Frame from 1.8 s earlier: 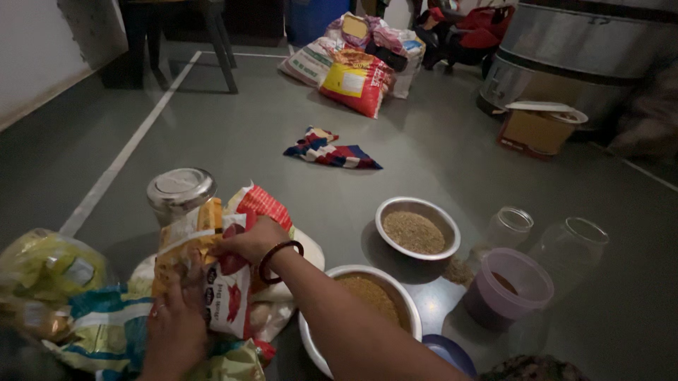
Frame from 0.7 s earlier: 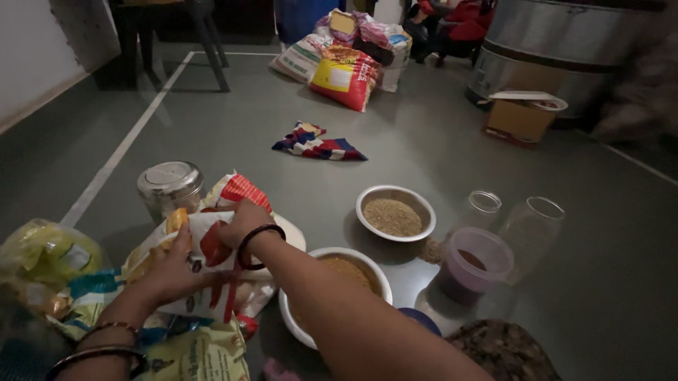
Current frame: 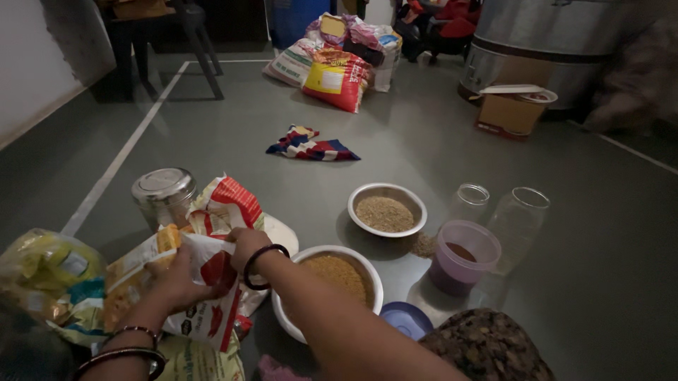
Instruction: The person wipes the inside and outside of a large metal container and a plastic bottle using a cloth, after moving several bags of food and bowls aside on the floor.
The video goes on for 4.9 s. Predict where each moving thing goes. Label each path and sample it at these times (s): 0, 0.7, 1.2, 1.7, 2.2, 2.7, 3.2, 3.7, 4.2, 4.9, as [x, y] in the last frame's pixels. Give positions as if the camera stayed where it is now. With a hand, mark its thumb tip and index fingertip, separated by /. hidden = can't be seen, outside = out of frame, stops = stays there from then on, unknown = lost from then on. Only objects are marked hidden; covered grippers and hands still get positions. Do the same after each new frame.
large steel container: [16, 344] [16, 344] [16, 344] [16, 344] [16, 344] [16, 344] [16, 344] [16, 344] outside outside
pink cloth: [278, 369] [278, 369] [278, 369] [278, 369] [278, 369] outside [265, 366] [147, 284] outside outside
white and red chilli powder packet: [207, 291] [216, 277] [220, 277] [213, 275] [190, 288] [210, 283] stops
yellow-orange and white spice packet: [140, 273] [140, 274] [139, 279] [139, 279] [130, 297] stops
left hand: [232, 287]/[189, 239] [230, 298]/[189, 242] [232, 294]/[188, 249] [224, 309]/[183, 264] [243, 351]/[208, 302] outside/[261, 378] outside [122, 317]/[118, 276] outside outside
right hand: [234, 260]/[229, 242] [227, 247]/[233, 228] [231, 246]/[228, 223] [227, 252]/[225, 223] [237, 329]/[213, 313] outside/[268, 380] outside [136, 298]/[147, 265] outside outside

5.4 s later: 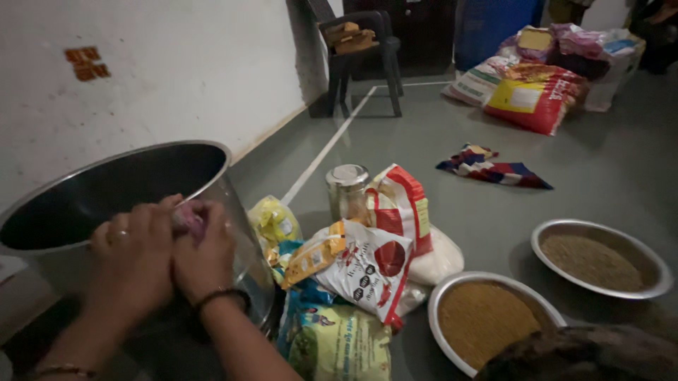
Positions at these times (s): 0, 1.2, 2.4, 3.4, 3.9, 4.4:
large steel container: [127, 254] [149, 242] [149, 244] [162, 253] [147, 238] [196, 229]
pink cloth: [189, 220] [209, 270] [193, 308] [244, 261] [272, 234] [302, 273]
left hand: [170, 246]/[173, 195] [198, 318]/[188, 303] [146, 327]/[125, 310] [114, 258]/[112, 230] [121, 265]/[127, 250] [248, 342]/[258, 316]
right hand: [188, 228]/[198, 206] [227, 247]/[226, 244] [204, 298]/[191, 293] [134, 256]/[126, 222] [180, 269]/[152, 234] [270, 333]/[275, 315]

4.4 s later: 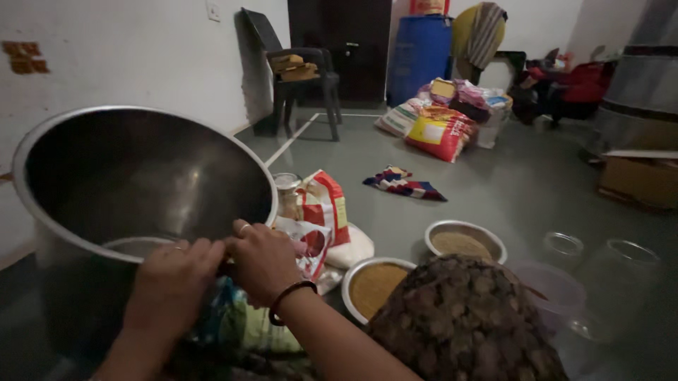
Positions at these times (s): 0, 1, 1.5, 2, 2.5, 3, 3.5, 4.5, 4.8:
large steel container: [143, 222] [181, 236] [178, 245] [189, 243] [184, 254] [173, 245] [167, 243] [175, 211] [175, 209]
pink cloth: [242, 247] [303, 317] [287, 325] [256, 329] [233, 341] [239, 332] [212, 327] hidden hidden
white and orange turmeric packet: hidden [173, 299] [173, 299] [186, 304] [176, 292] [180, 282] [180, 284] [165, 273] [163, 281]
left hand: [208, 268]/[216, 251] [214, 348]/[216, 341] [133, 305]/[119, 255] [196, 284]/[190, 276] [177, 282]/[169, 276] [181, 280]/[170, 266] [183, 271]/[179, 240] [165, 159]/[195, 144] [170, 160]/[198, 144]
right hand: [224, 265]/[228, 253] [241, 346]/[237, 337] [191, 377]/[212, 356] [150, 378]/[169, 360] [188, 299]/[190, 290] [202, 265]/[208, 277] [195, 270]/[211, 274] [194, 286]/[199, 250] [201, 289]/[186, 254]

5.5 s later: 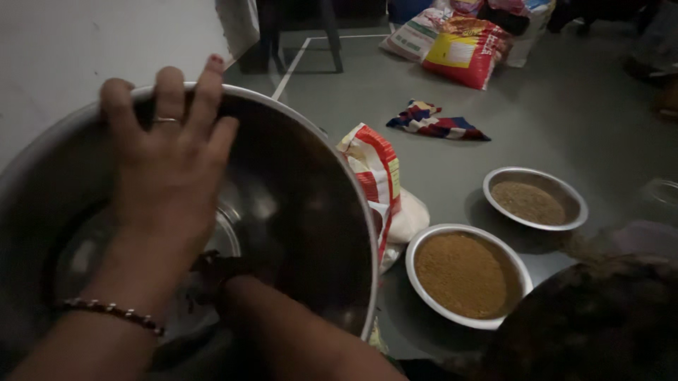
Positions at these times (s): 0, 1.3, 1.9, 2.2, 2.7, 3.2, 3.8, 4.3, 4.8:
large steel container: [185, 243] [171, 221] [112, 234] [86, 223] [99, 225] [106, 215] [43, 232] [38, 224] [12, 225]
pink cloth: hidden [328, 260] [261, 269] [227, 246] [312, 245] [306, 289] [201, 142] [173, 158] [127, 188]
white and orange turmeric packet: [196, 291] [306, 212] [247, 213] [222, 185] [326, 173] [285, 256] [287, 264] stops
left hand: [185, 158]/[214, 122] [149, 122]/[155, 107] [179, 218]/[148, 149] [248, 271]/[173, 185] [174, 250]/[179, 184] [217, 256]/[207, 184] [182, 258]/[167, 255] [136, 273]/[156, 231] [127, 269]/[127, 239]
right hand: [205, 316]/[198, 281] [305, 196]/[323, 197] [240, 202]/[261, 215] [214, 180]/[231, 197] [343, 159]/[335, 170] [334, 215]/[348, 217] [145, 188]/[134, 178] [155, 229]/[174, 220] [152, 213]/[106, 209]

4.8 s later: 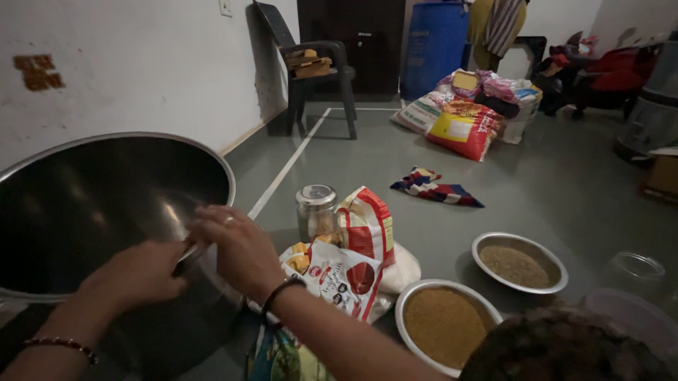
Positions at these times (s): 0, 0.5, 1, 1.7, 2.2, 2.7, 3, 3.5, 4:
large steel container: [117, 243] [129, 244] [130, 246] [126, 249] [117, 250] [109, 249] [112, 247] [116, 260] [110, 264]
pink cloth: [199, 222] [221, 213] [224, 219] [207, 219] [208, 224] [188, 223] [179, 229] [205, 252] [189, 293]
left hand: [181, 283]/[182, 262] [203, 237]/[202, 228] [185, 222]/[183, 223] [175, 222]/[178, 217] [189, 223]/[183, 225] [178, 204]/[177, 207] [173, 205]/[172, 212] [177, 200]/[175, 202] [180, 201]/[187, 198]
right hand: [211, 241]/[184, 235] [222, 278]/[228, 241] [195, 249]/[204, 241] [210, 224]/[213, 217] [205, 223]/[212, 211] [188, 234]/[189, 216] [181, 232]/[185, 214] [201, 252]/[208, 244] [199, 285]/[204, 271]

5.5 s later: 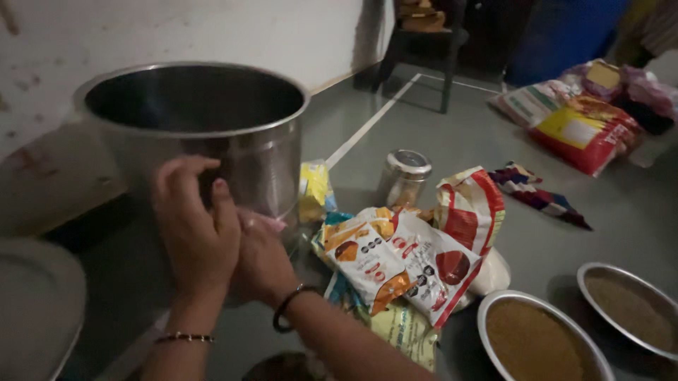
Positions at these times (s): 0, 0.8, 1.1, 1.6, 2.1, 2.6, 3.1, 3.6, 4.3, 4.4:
large steel container: [201, 175] [192, 169] [192, 169] [192, 169] [170, 130] [211, 108] [217, 98] [217, 126] [186, 155] [196, 161]
pink cloth: [260, 222] [246, 243] [255, 188] [211, 97] [222, 107] [316, 80] [314, 80] [293, 118] [249, 150] [215, 157]
left hand: [221, 184]/[211, 170] [233, 264]/[233, 252] [258, 213]/[261, 207] [205, 137]/[187, 100] [211, 133]/[204, 78] [299, 50]/[296, 60] [306, 65]/[306, 73] [291, 95]/[283, 110] [221, 142]/[218, 149] [184, 135]/[174, 148]
right hand: [219, 247]/[209, 217] [242, 267]/[228, 253] [270, 209]/[254, 188] [200, 129]/[197, 106] [240, 121]/[243, 120] [327, 32]/[321, 29] [331, 52]/[324, 74] [319, 88]/[326, 94] [259, 115]/[271, 116] [223, 129]/[240, 131]

